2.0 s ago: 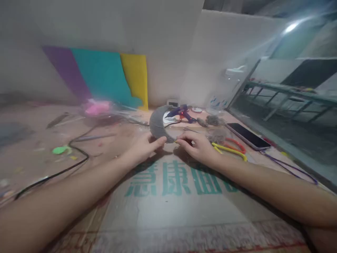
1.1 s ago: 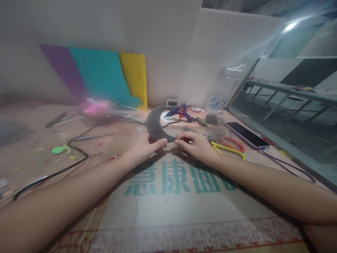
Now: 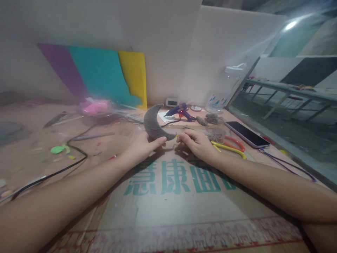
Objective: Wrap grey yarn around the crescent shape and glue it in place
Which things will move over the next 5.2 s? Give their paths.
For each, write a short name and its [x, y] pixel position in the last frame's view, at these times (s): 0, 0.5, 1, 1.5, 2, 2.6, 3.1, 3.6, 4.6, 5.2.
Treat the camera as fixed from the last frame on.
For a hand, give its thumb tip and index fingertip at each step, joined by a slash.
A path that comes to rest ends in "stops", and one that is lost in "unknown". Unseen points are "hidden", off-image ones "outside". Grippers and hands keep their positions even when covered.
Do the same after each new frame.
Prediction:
right hand: [179, 134]/[178, 143] [178, 136]/[181, 139] [177, 137]/[176, 139] [176, 138]/[178, 141] [176, 138]/[178, 142] [181, 133]/[177, 136] [187, 135]/[181, 133] [182, 133]/[179, 133] [176, 138]/[177, 143] [179, 134]/[179, 140]

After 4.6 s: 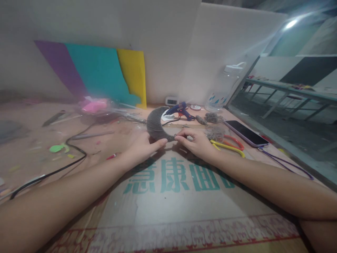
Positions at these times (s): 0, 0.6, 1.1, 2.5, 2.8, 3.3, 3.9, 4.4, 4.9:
right hand: [175, 137]/[176, 142] [179, 133]/[179, 139] [180, 133]/[178, 133] [176, 136]/[177, 139] stops

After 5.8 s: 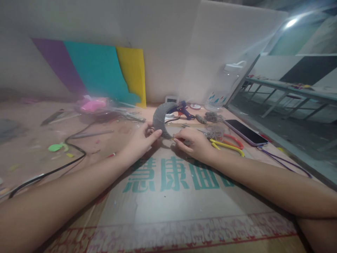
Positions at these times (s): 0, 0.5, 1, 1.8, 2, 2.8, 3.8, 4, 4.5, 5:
grey yarn-wrapped crescent: [159, 118] [147, 131] [149, 127] [152, 131] stops
loose grey yarn strand: [174, 138] [172, 142] [174, 138] [174, 144] [173, 145] [173, 144] [173, 142] [173, 142] [175, 140] [174, 136]
left hand: [163, 130]/[160, 128] [163, 131]/[161, 134] [163, 131]/[159, 141] [166, 135]/[160, 145] [167, 136]/[159, 146] [168, 137]/[161, 148] [168, 137]/[162, 150] [168, 138]/[161, 151] [169, 138]/[164, 153] [170, 136]/[166, 150]
right hand: [175, 140]/[174, 142] [173, 144]/[173, 145] [174, 138]/[172, 139] [173, 145]/[172, 146] [172, 146]/[172, 148] [173, 145]/[173, 147] [171, 143]/[172, 150] [171, 144]/[171, 149] [172, 142]/[177, 153] [175, 135]/[175, 138]

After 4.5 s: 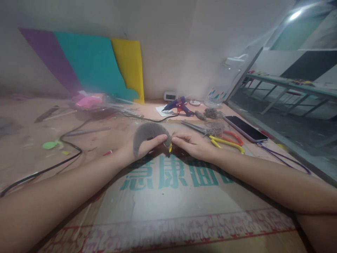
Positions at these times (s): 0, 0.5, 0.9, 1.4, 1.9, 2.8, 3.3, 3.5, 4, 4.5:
grey yarn-wrapped crescent: [150, 131] [148, 130] [149, 128] [146, 121] [148, 121] [148, 118] stops
loose grey yarn strand: [173, 137] [173, 133] [173, 137] [171, 136] [172, 133] [172, 134] [170, 140] [170, 139] [169, 143] [171, 140]
left hand: [167, 135]/[162, 150] [168, 133]/[164, 147] [167, 134]/[161, 149] [161, 126]/[159, 141] [163, 128]/[158, 144] [161, 126]/[157, 141] [160, 125]/[156, 140] [159, 126]/[157, 140] stops
right hand: [171, 139]/[176, 150] [174, 132]/[173, 135] [170, 138]/[171, 144] [172, 134]/[168, 142] [175, 133]/[171, 133] [174, 133]/[174, 136] [171, 139]/[172, 144] [172, 138]/[172, 142] [169, 144]/[170, 145] [172, 141]/[173, 144]

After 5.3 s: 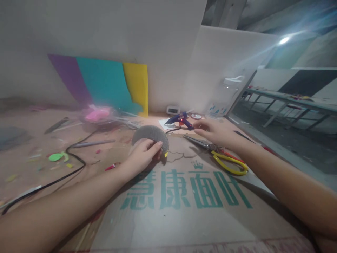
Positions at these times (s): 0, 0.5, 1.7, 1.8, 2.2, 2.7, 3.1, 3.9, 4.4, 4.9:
blue hot glue gun: [179, 119] [179, 119] [200, 123] [203, 132] [195, 154] [192, 153] stops
left hand: [162, 142]/[158, 157] [163, 143]/[157, 158] [161, 140]/[157, 154] [160, 139]/[156, 153] stops
right hand: [195, 130]/[192, 130] [198, 132]/[195, 120] [191, 129]/[189, 130] [192, 139]/[190, 141] [187, 164]/[189, 163] [184, 161]/[191, 161] [183, 161]/[192, 163] [183, 161]/[189, 161] [183, 160]/[193, 162] unknown

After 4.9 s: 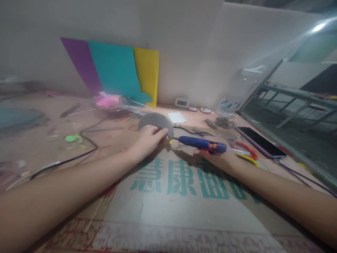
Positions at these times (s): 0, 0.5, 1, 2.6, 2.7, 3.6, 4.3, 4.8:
blue hot glue gun: [201, 145] [202, 144] [203, 145] [221, 134] [232, 127] hidden [186, 110] [186, 110]
loose grey yarn strand: [179, 150] [179, 150] [179, 150] [179, 150] [179, 150] [179, 150] [179, 150] [180, 142]

